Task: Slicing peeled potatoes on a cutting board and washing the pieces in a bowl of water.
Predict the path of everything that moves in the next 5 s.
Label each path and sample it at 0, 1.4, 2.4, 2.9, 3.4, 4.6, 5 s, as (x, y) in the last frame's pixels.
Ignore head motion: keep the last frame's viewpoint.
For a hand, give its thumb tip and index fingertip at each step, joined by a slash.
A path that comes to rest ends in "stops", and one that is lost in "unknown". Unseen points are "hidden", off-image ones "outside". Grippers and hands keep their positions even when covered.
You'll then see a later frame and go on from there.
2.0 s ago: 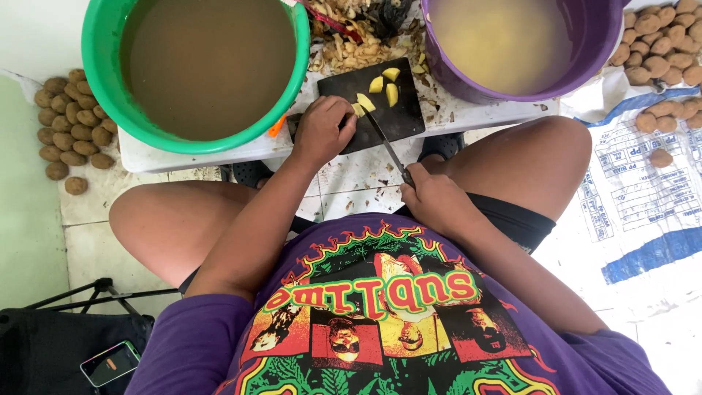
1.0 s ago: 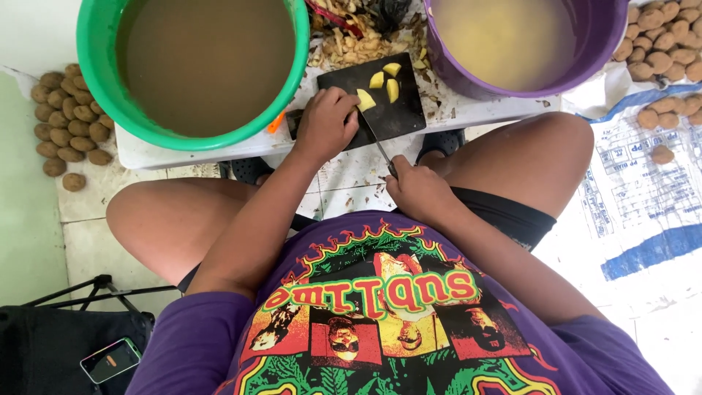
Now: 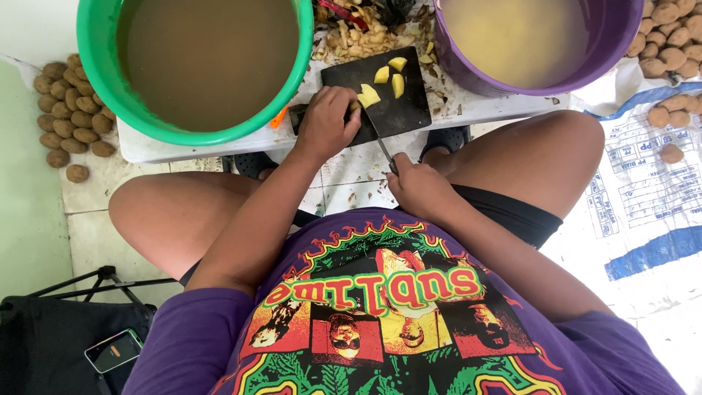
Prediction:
kitchen knife with wooden handle: (380, 140) (380, 140) (389, 146) (385, 144) (384, 143) (378, 140) (394, 156)
right hand: (391, 177)/(396, 167) (392, 174)/(396, 166) (405, 187)/(409, 174) (399, 182)/(403, 169) (398, 184)/(403, 173) (389, 178)/(399, 173) (411, 193)/(419, 186)

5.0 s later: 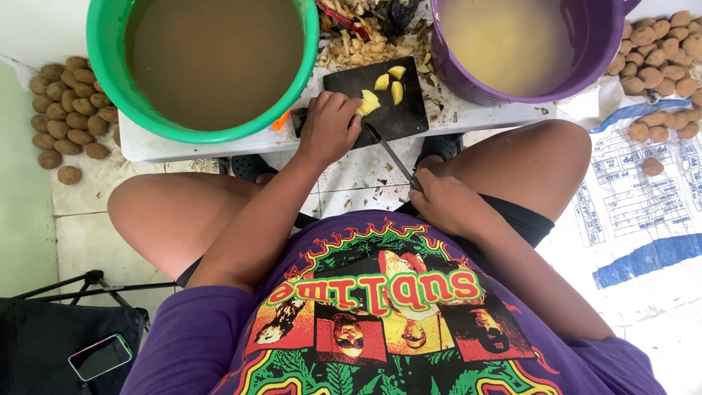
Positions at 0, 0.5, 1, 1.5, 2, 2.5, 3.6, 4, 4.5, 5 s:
kitchen knife with wooden handle: (395, 158) (388, 149) (379, 146) (391, 155) (386, 148) (379, 144) (407, 125) (406, 123) (399, 131) (410, 126)
left hand: (357, 118)/(358, 104) (354, 119)/(351, 112) (353, 118)/(352, 113) (353, 118)/(351, 114) (351, 119)/(351, 114) (352, 118)/(351, 115) (352, 121)/(364, 89) (354, 120)/(370, 84) (354, 122)/(368, 95) (359, 104)/(375, 91)
right hand: (412, 194)/(418, 187) (402, 186)/(406, 177) (391, 179)/(394, 174) (407, 191)/(414, 187) (402, 185)/(406, 176) (391, 180)/(398, 174) (427, 158)/(429, 149) (435, 135)/(428, 129) (426, 140)/(418, 139) (435, 139)/(420, 144)

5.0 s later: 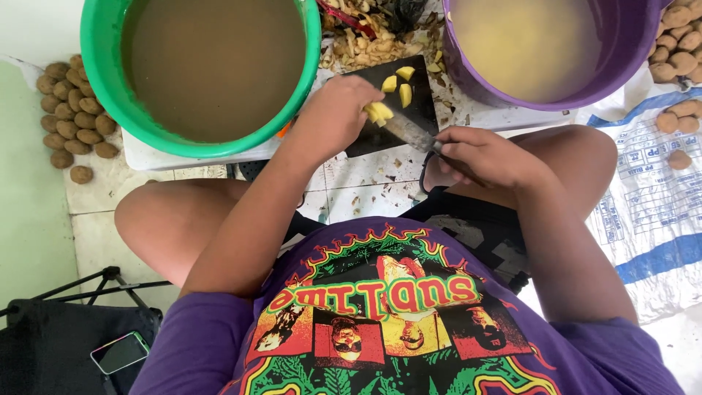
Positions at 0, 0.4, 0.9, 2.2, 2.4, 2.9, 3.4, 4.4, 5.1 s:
kitchen knife with wooden handle: (419, 137) (581, 57) (516, 80) (396, 125) stops
peeled potato piece in thin slices: (378, 112) (537, 10) hidden hidden hidden hidden hidden hidden hidden
handful of wet potato slices: hidden hidden hidden (529, 27) (529, 31) (546, 24) outside (536, 36) hidden
left hand: (364, 114)/(381, 100) (495, 6)/(506, 11) outside (485, 51)/(479, 36) (487, 70)/(465, 68) (520, 60)/(531, 51) outside/(530, 4) outside/(525, 4) (382, 98)/(398, 79)
right hand: (445, 151)/(429, 155) (610, 87)/(592, 98) (552, 132)/(546, 103) (549, 32)/(549, 37) (537, 49)/(543, 65) (533, 30)/(525, 22) (586, 10)/(566, 7) (582, 13)/(583, 22) (419, 144)/(409, 129)

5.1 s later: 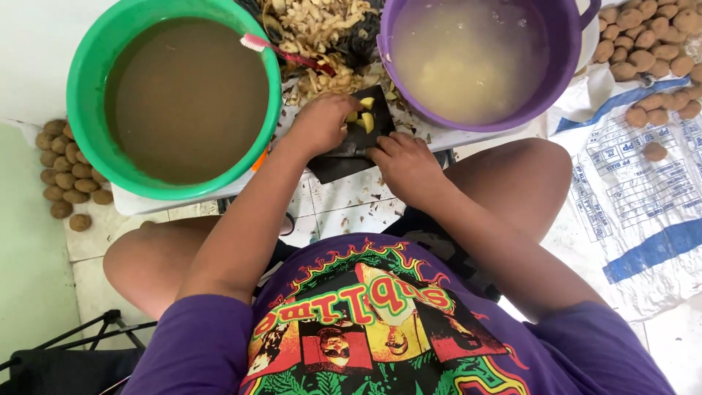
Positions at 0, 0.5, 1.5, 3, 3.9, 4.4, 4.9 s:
kitchen knife with wooden handle: (360, 154) (375, 170) (386, 169) (353, 160) (357, 167) (364, 171) (365, 170)
peeled potato wedge: (351, 115) (334, 107) (393, 68) (336, 141) stops
left hand: (346, 126)/(359, 107) (335, 123)/(337, 97) (386, 60)/(398, 38) (331, 144)/(332, 141) stops
right hand: (382, 164)/(371, 151) (409, 208)/(398, 181) (419, 211)/(409, 182) (367, 192)/(373, 178) (370, 200)/(376, 192) (379, 206)/(385, 198) (384, 205)/(388, 193)

